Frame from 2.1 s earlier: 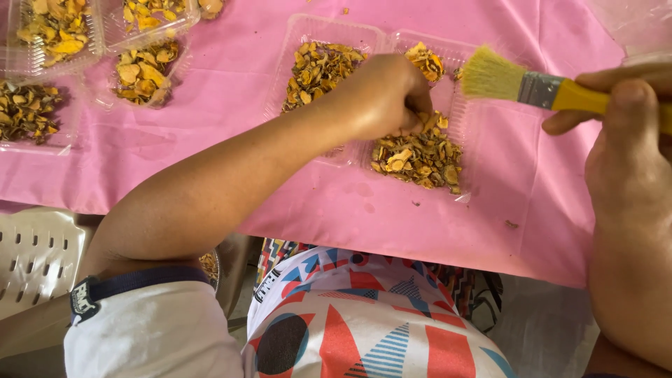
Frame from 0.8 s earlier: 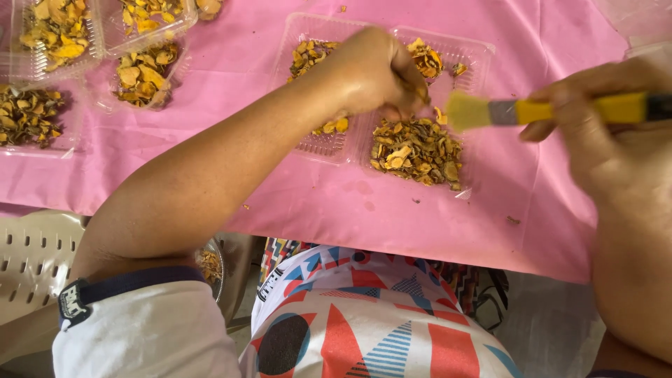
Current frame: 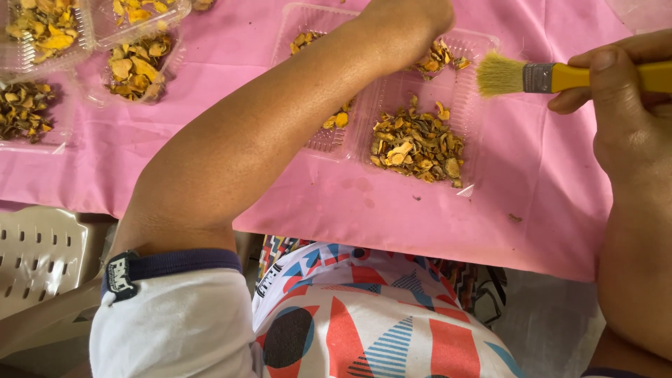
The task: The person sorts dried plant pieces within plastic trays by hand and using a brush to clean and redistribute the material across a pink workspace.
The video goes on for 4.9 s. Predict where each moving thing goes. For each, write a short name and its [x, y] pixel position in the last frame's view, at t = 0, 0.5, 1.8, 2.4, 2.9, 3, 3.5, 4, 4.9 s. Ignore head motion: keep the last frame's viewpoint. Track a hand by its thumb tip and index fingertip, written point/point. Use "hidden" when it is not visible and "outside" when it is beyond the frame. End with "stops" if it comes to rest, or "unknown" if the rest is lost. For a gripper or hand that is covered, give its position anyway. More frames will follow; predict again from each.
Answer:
yellow-handled paintbrush: [565, 78] [557, 80] [545, 99] [533, 84] [525, 87] [523, 87] [524, 80] [515, 93] [498, 88]
left hand: [427, 32]/[421, 23] [382, 143]/[386, 153] [426, 84]/[433, 76] [415, 51]/[427, 49] [388, 157]/[400, 174] [398, 159]/[406, 172] [382, 149]/[394, 145] [411, 98]/[427, 96] [412, 92]/[429, 70]
right hand: [607, 41]/[585, 60] [594, 46]/[576, 63] [572, 71]/[556, 85] [545, 65]/[558, 71] [534, 67]/[545, 74] [530, 69]/[542, 77] [543, 58]/[549, 65] [551, 74]/[526, 87] [528, 72]/[513, 84]

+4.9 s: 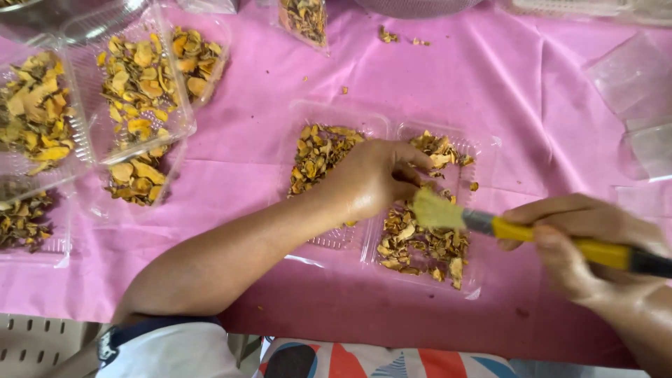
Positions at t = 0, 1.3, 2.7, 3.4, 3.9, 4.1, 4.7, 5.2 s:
yellow-handled paintbrush: [509, 230] [499, 110] [493, 125] [498, 119] [495, 142] [484, 154] [501, 159] [517, 168]
left hand: [418, 195]/[433, 169] [424, 165]/[439, 153] [394, 241]/[413, 225] [382, 237]/[388, 248] [380, 221]/[394, 232] [393, 205]/[418, 210] [394, 149]/[397, 134] [388, 104]/[408, 89]
right hand: [540, 228]/[523, 224] [513, 88]/[519, 98] [499, 107]/[508, 119] [514, 98]/[510, 109] [509, 118]/[507, 124] [500, 136]/[491, 136] [522, 143]/[501, 149] [545, 147]/[536, 154]

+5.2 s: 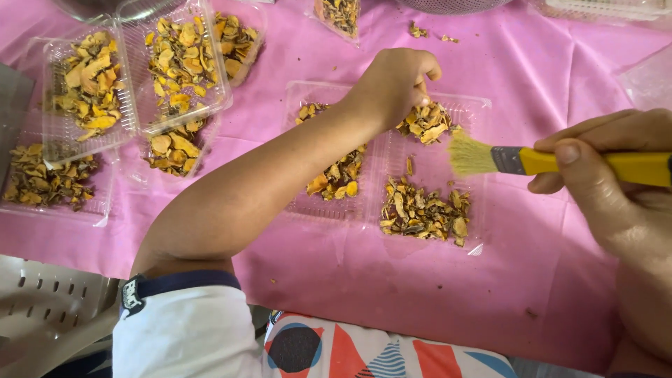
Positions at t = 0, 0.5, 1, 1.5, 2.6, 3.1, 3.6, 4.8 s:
yellow-handled paintbrush: [536, 162] [548, 163] [561, 165] [552, 163] [580, 136] [595, 134] [591, 140] [516, 166]
pinch of dried yellow plant pieces: hidden hidden hidden [438, 165] [433, 105] hidden hidden hidden
left hand: [414, 98]/[435, 85] [383, 185]/[394, 189] [379, 214]/[392, 221] [428, 170]/[437, 163] [426, 110]/[431, 105] [389, 124]/[406, 123] [412, 210]/[425, 218] [425, 158]/[429, 145]

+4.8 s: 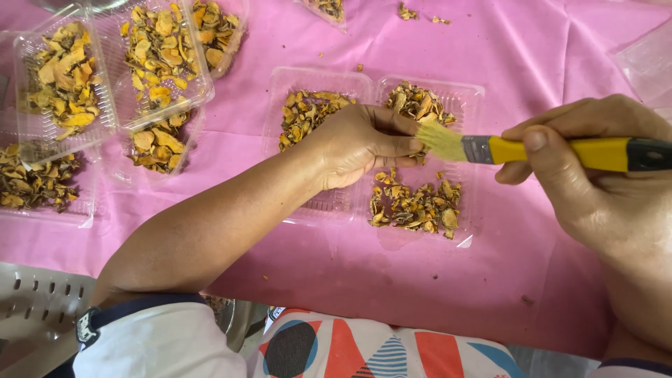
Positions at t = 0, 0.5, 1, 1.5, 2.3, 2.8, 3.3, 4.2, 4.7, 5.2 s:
yellow-handled paintbrush: [507, 150] [597, 124] [592, 126] [580, 131] [549, 150] [514, 154] [521, 161] [585, 117] [566, 124] [466, 150]
left hand: [416, 145]/[420, 132] [430, 94]/[433, 103] [429, 166]/[427, 181] [409, 202]/[425, 206] [414, 161]/[423, 145] [415, 153]/[420, 133] [414, 142]/[417, 124] [401, 107]/[427, 108] [401, 96]/[415, 97] [371, 164]/[381, 166]
right hand: [536, 123]/[526, 132] [655, 97]/[610, 107] [641, 104]/[607, 111] [640, 110]/[597, 122] [585, 126]/[561, 133] [537, 126]/[526, 134] [544, 130]/[536, 137] [632, 93]/[607, 106] [596, 99]/[577, 118] [457, 144]/[464, 142]

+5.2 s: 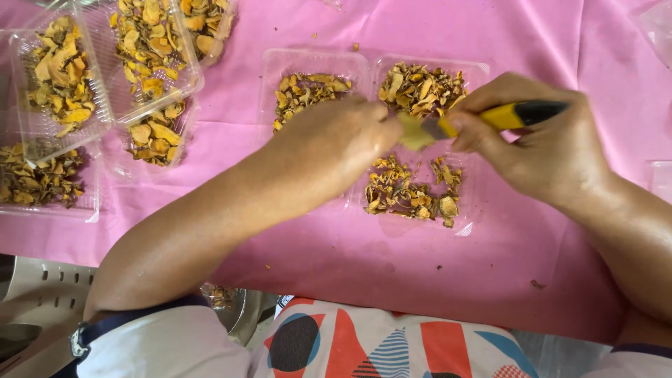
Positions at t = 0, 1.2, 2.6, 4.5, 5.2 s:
yellow-handled paintbrush: [462, 125] [498, 112] [508, 130] hidden [571, 97]
pinch of dried yellow plant pieces: hidden hidden [411, 144] [440, 82] hidden
left hand: [365, 146]/[375, 147] [415, 195]/[437, 196] [410, 157]/[418, 138] [436, 80]/[441, 86] [401, 103]/[433, 86]
right hand: [451, 120]/[459, 117] [490, 97]/[503, 107] [528, 106]/[512, 112] unknown

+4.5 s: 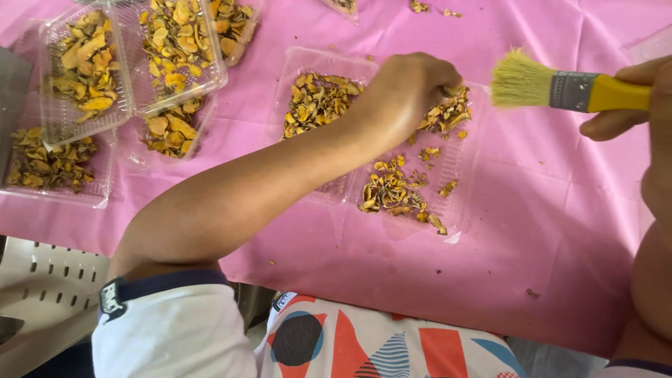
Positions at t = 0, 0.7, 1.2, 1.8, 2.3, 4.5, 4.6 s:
yellow-handled paintbrush: hidden [572, 113] [462, 177] [478, 162] [469, 162] [442, 191] [442, 191]
left hand: [447, 92]/[452, 97] [412, 112]/[444, 98] [345, 174]/[380, 163] [392, 195]/[418, 189] [382, 209]/[396, 215] [382, 201]/[398, 202] [382, 201]/[399, 203]

